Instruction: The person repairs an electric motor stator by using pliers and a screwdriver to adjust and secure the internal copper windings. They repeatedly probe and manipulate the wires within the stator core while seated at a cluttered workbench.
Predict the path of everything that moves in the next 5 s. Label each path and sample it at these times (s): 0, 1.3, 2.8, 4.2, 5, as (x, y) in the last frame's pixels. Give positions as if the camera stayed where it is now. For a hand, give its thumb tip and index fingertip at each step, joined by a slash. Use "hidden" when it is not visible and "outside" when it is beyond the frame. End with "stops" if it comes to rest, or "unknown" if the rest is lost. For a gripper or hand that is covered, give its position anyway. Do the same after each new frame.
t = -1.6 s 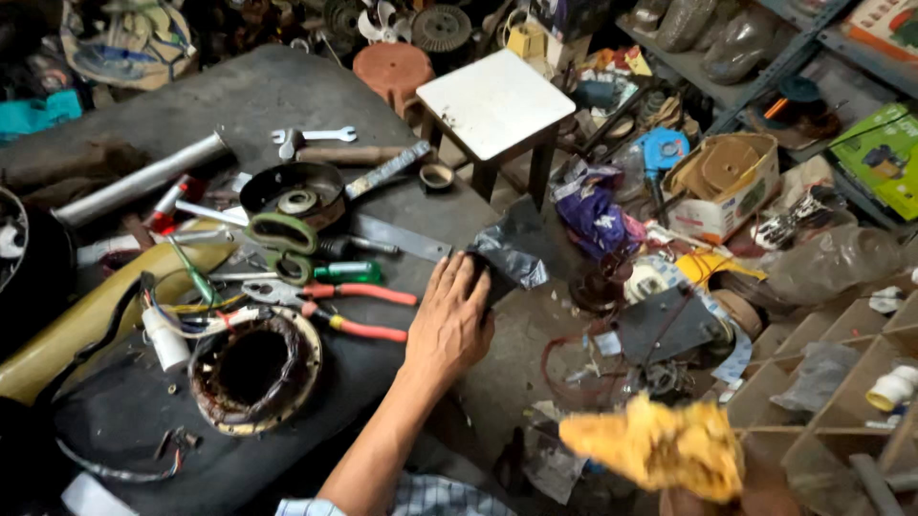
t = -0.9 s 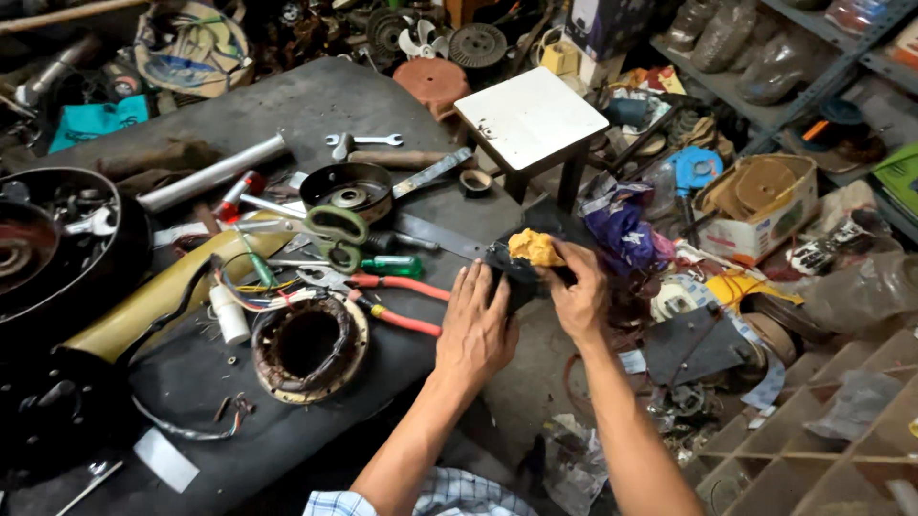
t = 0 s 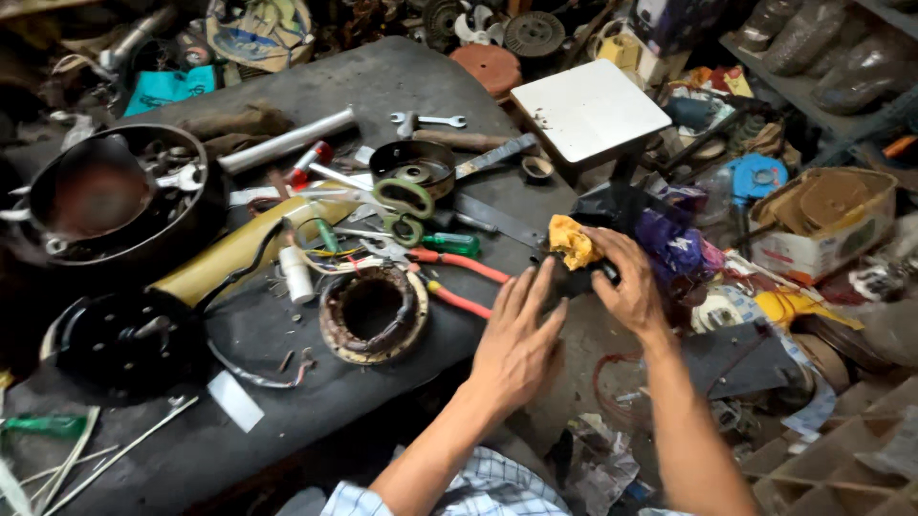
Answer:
crumpled yellow cloth: (572, 241) (560, 274) stops
ring-shaped motor stator with copper windings: (373, 311) (373, 311) (362, 331) (376, 307) (367, 319)
black plastic bag: (591, 247) (566, 263) (401, 326) stops
left hand: (555, 352)/(563, 304) (508, 429)/(518, 373) (351, 389)/(266, 310) (290, 399)/(244, 345) (264, 411)/(238, 373)
right hand: (600, 275)/(590, 232) (606, 235)/(599, 216) (395, 389)/(422, 275) (453, 356)/(450, 300) (349, 384)/(400, 274)

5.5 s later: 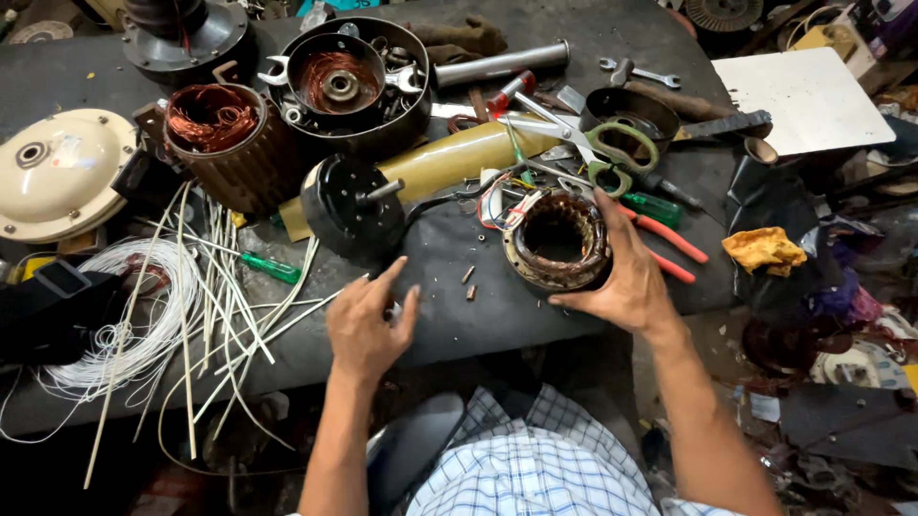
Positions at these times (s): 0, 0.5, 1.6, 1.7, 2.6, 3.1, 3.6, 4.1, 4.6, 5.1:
ring-shaped motor stator with copper windings: (559, 241) (554, 242) (541, 254) (530, 252) (526, 257) (528, 255) (550, 290) (506, 249) stops
yellow-handled screwdriver: hidden hidden hidden hidden (564, 210) (650, 271) (625, 328) (586, 279) stops
black motor cover with shaft and cable: (353, 205) (351, 208) (345, 250) stops
left hand: (414, 288)/(402, 257) (400, 318)/(396, 286) (558, 300)/(475, 201) (542, 301)/(462, 195) (545, 300)/(460, 197) (546, 300)/(466, 203) (554, 340)/(489, 231) (517, 295)/(446, 196) stops
right hand: (550, 304)/(603, 187) (582, 308)/(627, 226) (553, 317)/(592, 254) (544, 325)/(586, 261) (558, 219)/(553, 190) (668, 269)/(643, 242) (618, 335)/(612, 312) (577, 300)/(568, 279) (587, 289)/(565, 275) (592, 287)/(559, 277)

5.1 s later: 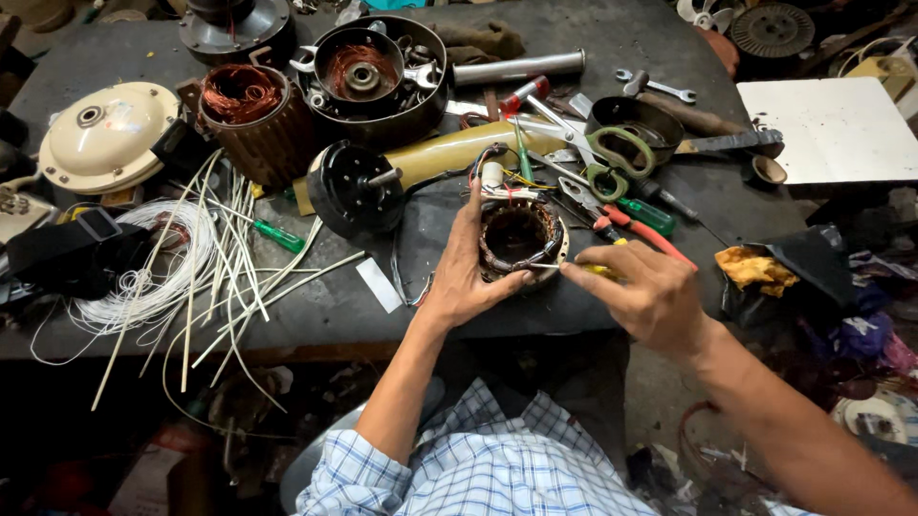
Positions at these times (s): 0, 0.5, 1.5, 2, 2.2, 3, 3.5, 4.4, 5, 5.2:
red-handled pliers: (611, 222) (611, 222) (611, 222) (611, 222) (611, 222) (611, 222) (611, 222) (616, 223) (608, 301) (597, 268)
yellow-handled screwdriver: (588, 268) (592, 263) (581, 284) (580, 281) (578, 275) (582, 271) (600, 247) hidden hidden hidden
left hand: (527, 277)/(471, 178) (530, 283)/(471, 177) (538, 291)/(473, 179) (539, 292)/(472, 180) (537, 293)/(468, 179) (535, 289)/(464, 177) (531, 270)/(464, 173) (522, 269)/(455, 177) stops
right hand: (597, 280)/(565, 265) (592, 273)/(584, 256) (584, 296)/(572, 277) (587, 295)/(568, 274) (595, 292)/(566, 271) (586, 282)/(564, 261) (608, 264)/(596, 237) (656, 264)/(664, 252) (639, 370)/(631, 345) (676, 338)/(647, 284)

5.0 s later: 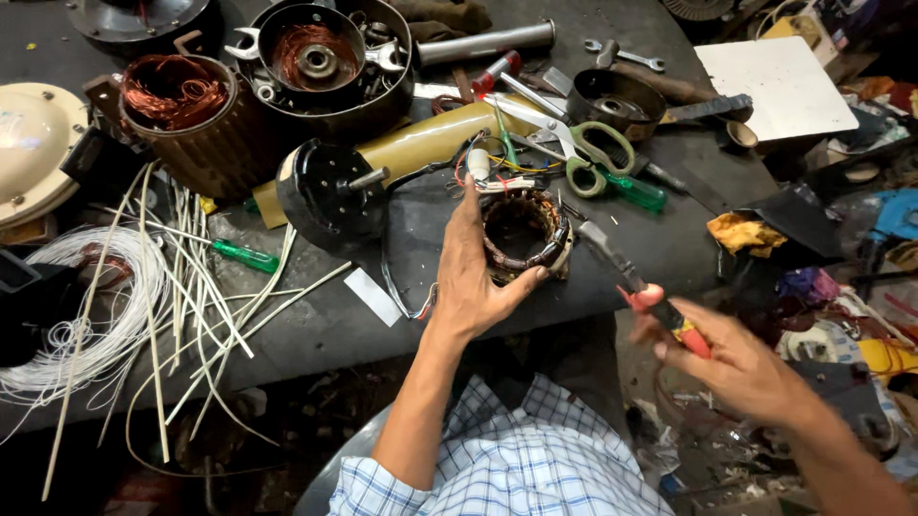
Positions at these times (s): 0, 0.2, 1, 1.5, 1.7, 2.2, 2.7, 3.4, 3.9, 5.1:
ring-shaped motor stator with copper windings: (525, 232) (526, 229) (522, 227) (527, 227) (527, 229) (534, 233) (535, 232) (540, 215) (537, 218) (516, 229)
red-handled pliers: (643, 294) (643, 265) (616, 250) (629, 277) (632, 292) (639, 236) (691, 242) stops
yellow-handled screwdriver: hidden hidden hidden hidden hidden hidden hidden (656, 241) (601, 242) (626, 272)
left hand: (540, 272)/(464, 178) (542, 271)/(464, 177) (545, 268)/(461, 172) (548, 270)/(464, 174) (550, 270)/(464, 174) (558, 289)/(472, 175) (553, 280)/(479, 152) (542, 261)/(501, 126) (542, 265)/(506, 133) (615, 280)/(636, 217)
right hand: (664, 353)/(650, 329) (706, 320)/(673, 270) (708, 287)/(677, 232) (716, 321)/(707, 290) (696, 337)/(682, 300) (638, 275)/(659, 241) (574, 277)/(588, 229) (654, 251)/(650, 222) (627, 262)/(596, 228) (632, 281)/(656, 202)

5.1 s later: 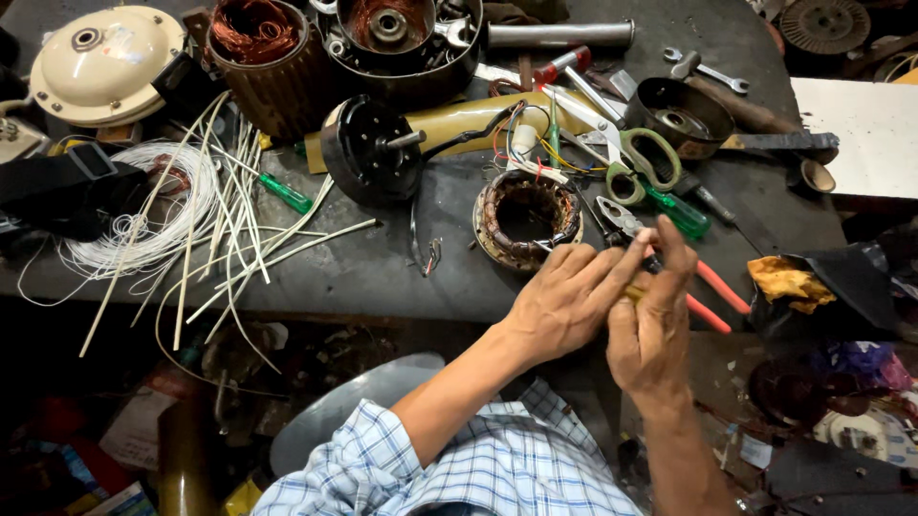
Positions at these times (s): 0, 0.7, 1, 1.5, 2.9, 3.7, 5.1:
red-handled pliers: (656, 252) (641, 258) (653, 273) (695, 278) (697, 286) (686, 302) (673, 288)
yellow-handled screwdriver: (624, 288) (652, 256) (638, 250) (634, 246) (633, 254) (637, 253) (630, 244)
left hand: (613, 295)/(644, 233) (643, 269)/(678, 222) (629, 270)/(655, 222) (625, 260)/(646, 216) (629, 266)/(645, 226) (628, 264)/(644, 225) (625, 254)/(641, 212)
right hand: (630, 299)/(670, 222) (654, 298)/(683, 257) (663, 306)/(683, 262) (719, 326)/(726, 281) (679, 330)/(715, 288) (658, 332)/(698, 293) (653, 332)/(686, 285)

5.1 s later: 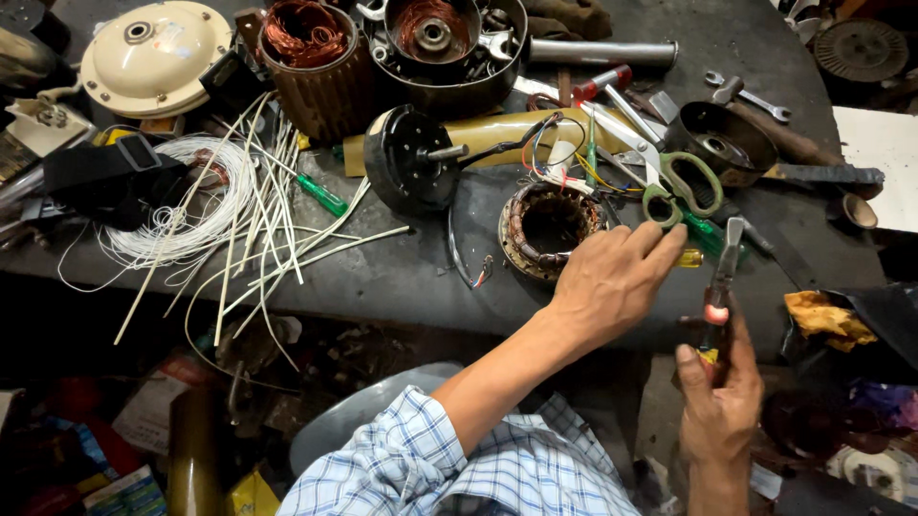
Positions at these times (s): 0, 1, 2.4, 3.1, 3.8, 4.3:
red-handled pliers: (717, 308) (718, 323) (752, 291) (755, 294) (709, 300) (731, 312)
yellow-handled screwdriver: (666, 258) (660, 276) (662, 255) (657, 259) stops
left hand: (660, 268)/(681, 227) (656, 287)/(673, 254) (669, 258)/(669, 244) (661, 259)/(656, 256) stops
right hand: (680, 350)/(719, 304) (686, 370)/(717, 348) (695, 338)/(746, 277) (707, 339)/(756, 287) (684, 346)/(722, 293) (685, 348)/(733, 306)

